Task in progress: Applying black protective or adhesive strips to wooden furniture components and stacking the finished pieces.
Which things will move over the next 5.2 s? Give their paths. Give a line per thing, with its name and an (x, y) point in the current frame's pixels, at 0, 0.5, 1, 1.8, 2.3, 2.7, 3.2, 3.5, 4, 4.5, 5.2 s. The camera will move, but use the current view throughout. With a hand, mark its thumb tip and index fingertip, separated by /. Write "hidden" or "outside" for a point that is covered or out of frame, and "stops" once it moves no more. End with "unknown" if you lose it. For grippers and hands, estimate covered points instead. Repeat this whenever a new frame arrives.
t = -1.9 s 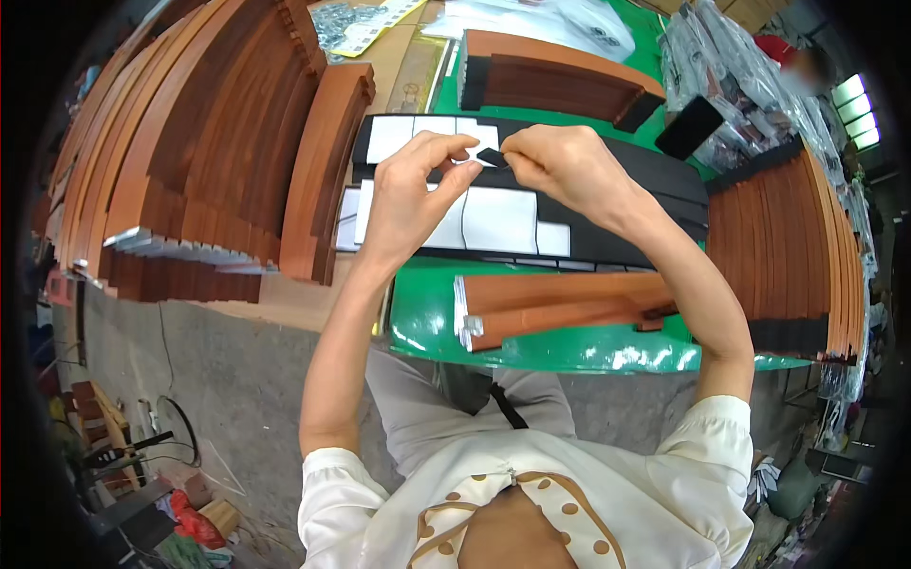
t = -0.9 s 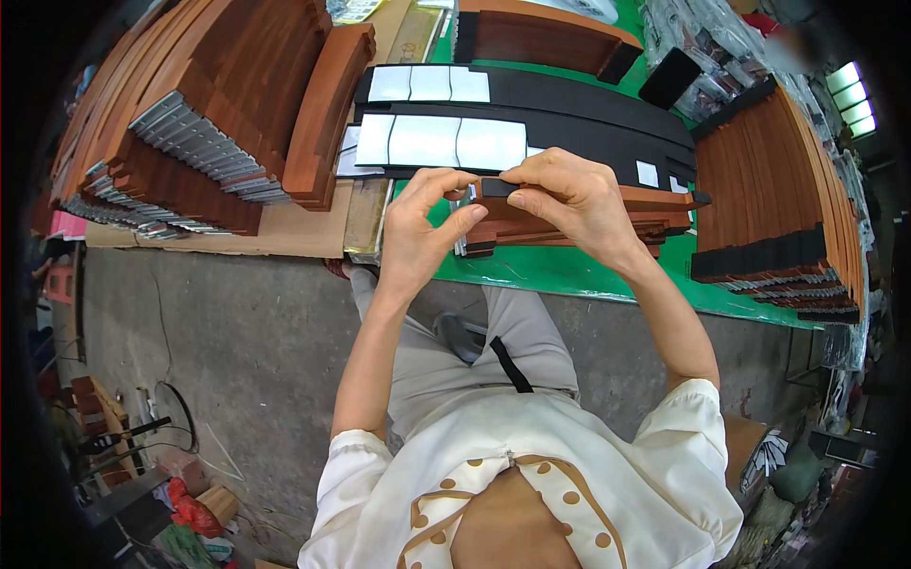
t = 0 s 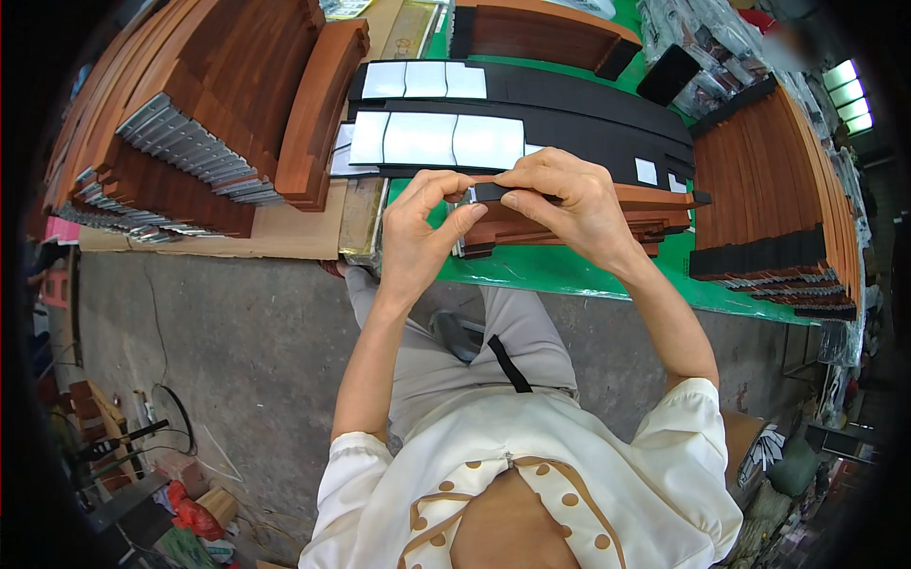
curved wooden slat: (632, 196) (621, 195) (626, 198) (577, 205) (563, 209) (556, 217) (554, 226) (558, 230) (555, 276) (542, 262) (541, 260)
stack of curved wooden slats: (538, 232) (538, 232) (538, 232) (538, 232) (560, 221) (552, 228) (551, 234) (556, 237) (544, 241) (530, 232) (535, 229)
left hand: (482, 211)/(471, 186) (477, 206)/(476, 180) (462, 209)/(471, 187) (464, 224)/(457, 201) (461, 190)/(439, 201) (448, 180)/(443, 200) (429, 175)/(435, 199) (417, 177)/(452, 205) (377, 224)/(404, 197) (386, 213)/(402, 181) (379, 199)/(417, 176)
right hand: (511, 200)/(505, 182) (508, 197)/(501, 177) (542, 221)/(523, 201) (689, 219)/(691, 206) (699, 213)/(666, 220) (697, 215)/(659, 225) (660, 207)/(641, 223) (670, 216)/(650, 226) (696, 228)/(668, 219) (683, 229)/(663, 205) (691, 233)/(662, 206)

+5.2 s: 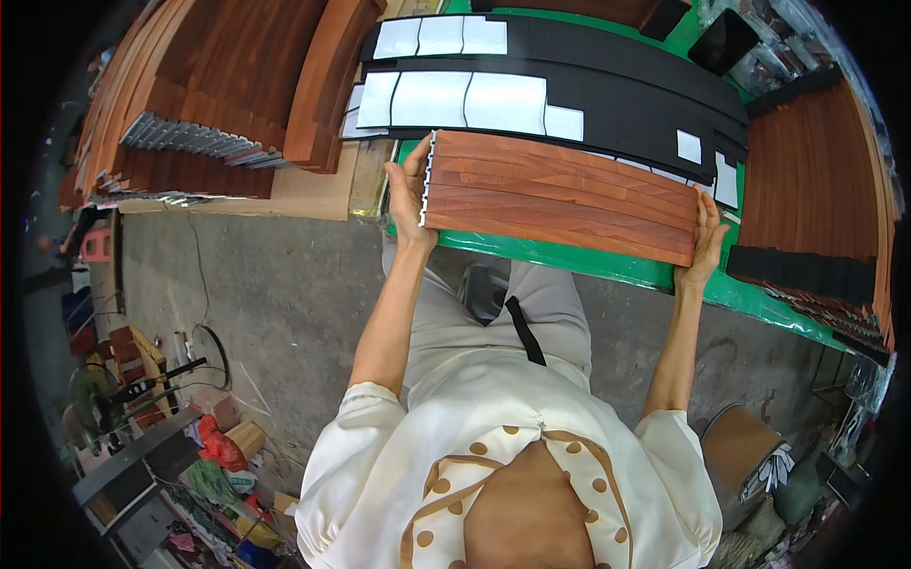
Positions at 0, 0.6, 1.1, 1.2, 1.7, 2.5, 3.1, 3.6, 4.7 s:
curved wooden slat: (558, 233) (563, 249) (560, 236) (570, 240) (583, 230) (566, 228) (565, 250) (571, 242) (503, 230)
stack of curved wooden slats: (562, 196) (571, 212) (568, 199) (575, 198) (582, 200) (569, 190) (570, 213) (565, 206) (498, 248)
left hand: (382, 165)/(430, 137) (433, 172)/(435, 143) (385, 172)/(415, 146) (400, 167)/(435, 139) (373, 104)/(315, 53) (438, 239)/(423, 130) (437, 260)/(424, 152) (452, 260)/(444, 154) (330, 272)/(342, 212)
right hand: (733, 227)/(706, 190) (721, 225)/(702, 200) (707, 214)/(695, 192) (723, 229)/(712, 208) (723, 229)/(705, 208) (714, 210)/(699, 188) (724, 230)/(704, 207) (722, 226)/(704, 202) (717, 227)/(686, 202)

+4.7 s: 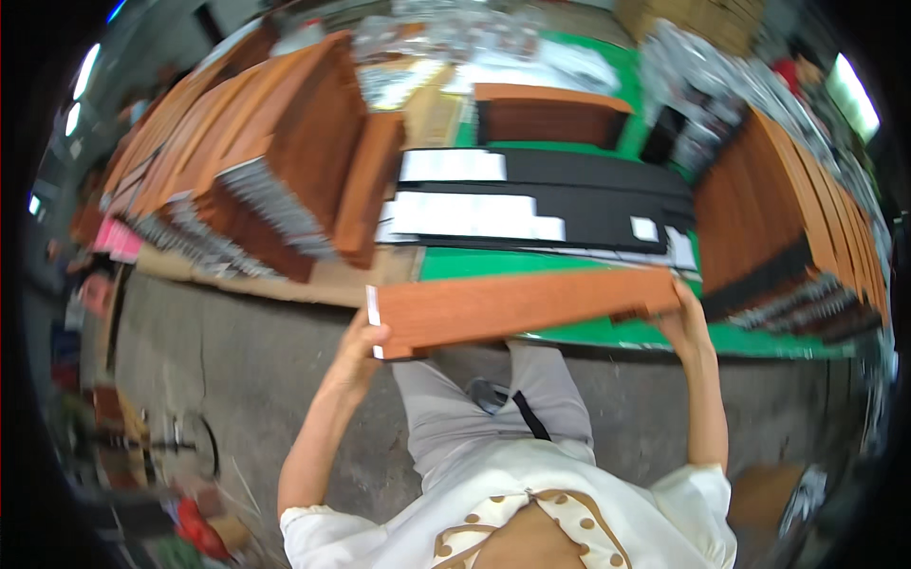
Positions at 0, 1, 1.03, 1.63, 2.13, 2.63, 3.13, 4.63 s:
curved wooden slat: (524, 304) (571, 57) (570, 57) (566, 60) (570, 63) hidden hidden hidden
stack of curved wooden slats: (524, 309) (573, 68) (572, 68) (574, 75) (578, 79) (566, 75) stops
curved wooden slat: (364, 182) (364, 182) (364, 182) (364, 182) (364, 182) (372, 177) (379, 173) (553, 285)
left hand: (394, 325)/(396, 292) (478, 45)/(476, 67) (479, 46)/(477, 68) (474, 48)/(476, 75) (475, 50)/(470, 80) (466, 56)/(460, 62) (380, 251)/(390, 228) (449, 311)/(467, 287)
right hand: (681, 282)/(657, 274) (667, 77)/(650, 94) (667, 77)/(650, 95) (657, 75)/(643, 97) (661, 79)/(646, 99) (691, 92)/(683, 92) (550, 304)/(557, 303) (558, 313)/(545, 306)

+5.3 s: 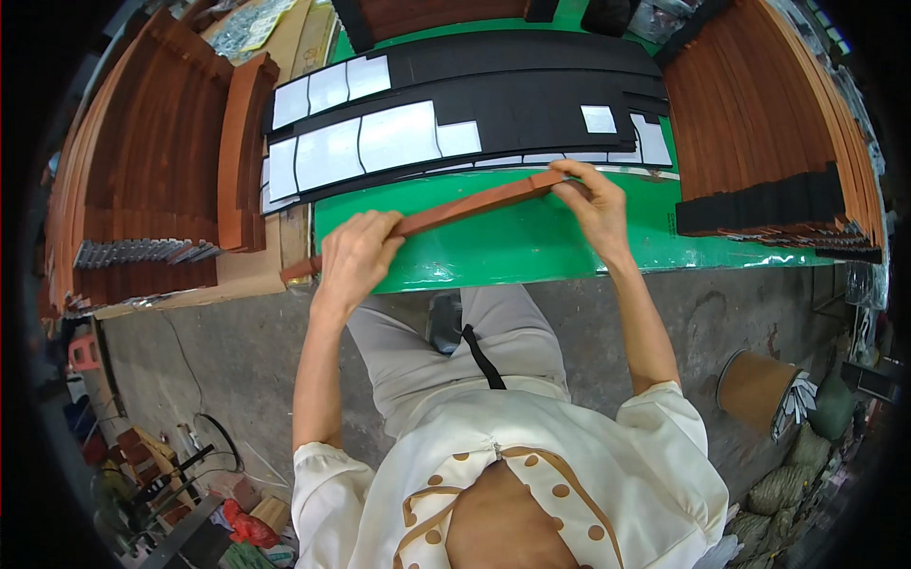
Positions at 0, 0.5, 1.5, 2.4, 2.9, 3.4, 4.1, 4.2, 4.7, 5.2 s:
curved wooden slat: (441, 215) (583, 114) (528, 212) (528, 212) (528, 212) (528, 207) (497, 211) stops
black adhesive pad: hidden hidden (450, 118) (480, 123) (533, 237) (615, 227) (618, 194) (613, 195) stops
left hand: (397, 243)/(397, 216) (518, 293)/(514, 256) (410, 166)/(428, 150) (426, 149)/(428, 127) (502, 245)/(508, 227) (470, 242)/(480, 202) (597, 205)/(592, 187) stops
right hand: (552, 195)/(551, 163) (531, 212)/(544, 162) (472, 130)/(467, 115) (495, 127)/(495, 125) (542, 248)/(538, 224) (618, 241)/(615, 220) (624, 201)/(619, 186) (621, 200)/(616, 186) stops

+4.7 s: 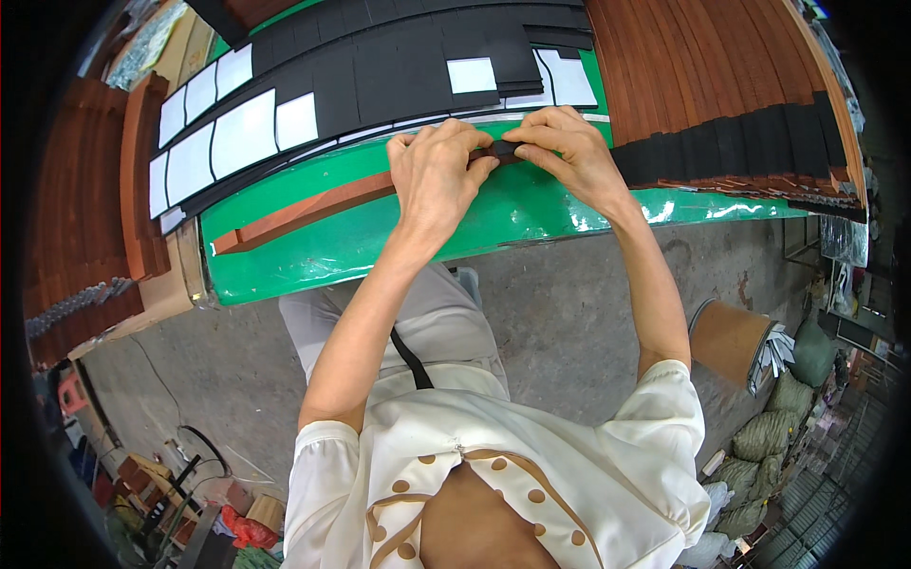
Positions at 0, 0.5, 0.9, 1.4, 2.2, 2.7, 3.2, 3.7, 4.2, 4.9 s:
curved wooden slat: (373, 186) (375, 185) (376, 185) (378, 183) (381, 188) (343, 201) stops
black adhesive pad: (500, 149) (502, 150) (505, 149) (514, 148) (528, 151) (517, 152) (504, 152) (488, 153) stops
black adhesive pad: hidden hidden hidden hidden hidden (238, 47) (250, 41) (159, 174) (221, 338) (225, 245)
left hand: (491, 161)/(482, 147) (493, 161)/(485, 143) (492, 158)/(485, 145) (491, 157)/(486, 143) (497, 182)/(510, 136) (241, 133)/(232, 107) (254, 127)/(239, 107) (175, 176)/(179, 168) (247, 333)/(224, 321) (252, 247)/(239, 227)
right hand: (518, 154)/(511, 139) (517, 153)/(509, 140) (518, 154)/(510, 136) (536, 148)/(531, 133) (561, 127)/(552, 112) (280, 53)/(276, 49) (271, 38)/(275, 37) (196, 161)/(185, 157) (264, 327)/(245, 310) (265, 235)/(251, 220)

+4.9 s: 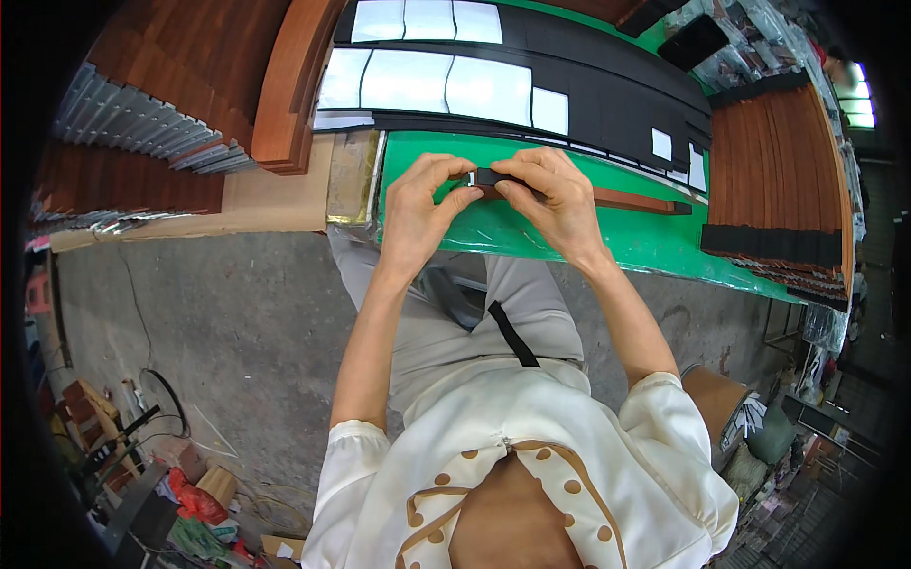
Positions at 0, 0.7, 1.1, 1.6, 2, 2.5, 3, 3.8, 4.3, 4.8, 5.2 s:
curved wooden slat: (598, 198) (600, 195) (606, 198) (585, 207) (563, 189) (548, 184) stops
black adhesive pad: (485, 176) (482, 176) (494, 179) (491, 206) hidden hidden hidden hidden hidden hidden hidden
curved wooden slat: (297, 51) (297, 51) (297, 51) (297, 51) (297, 51) (298, 37) (515, 132) (653, 173) (577, 197) (584, 204) (584, 204)
left hand: (476, 192)/(467, 167) (473, 192)/(468, 167) (466, 193)/(479, 174) (469, 228)/(467, 204) (442, 231)/(443, 205) (272, 148)/(301, 101) (544, 301)/(537, 262) (602, 355)/(629, 366) (488, 206)/(482, 178) (480, 170)/(472, 132) (511, 136)/(525, 118)
right hand: (504, 189)/(501, 168) (501, 189)/(497, 169) (518, 192)/(508, 177) (689, 206)/(696, 192) (668, 222)/(679, 207) (684, 235)/(688, 220) (580, 174)/(558, 139) (670, 197)/(654, 150) (595, 210)/(586, 186) (598, 180)/(591, 148) (550, 101)/(549, 94)

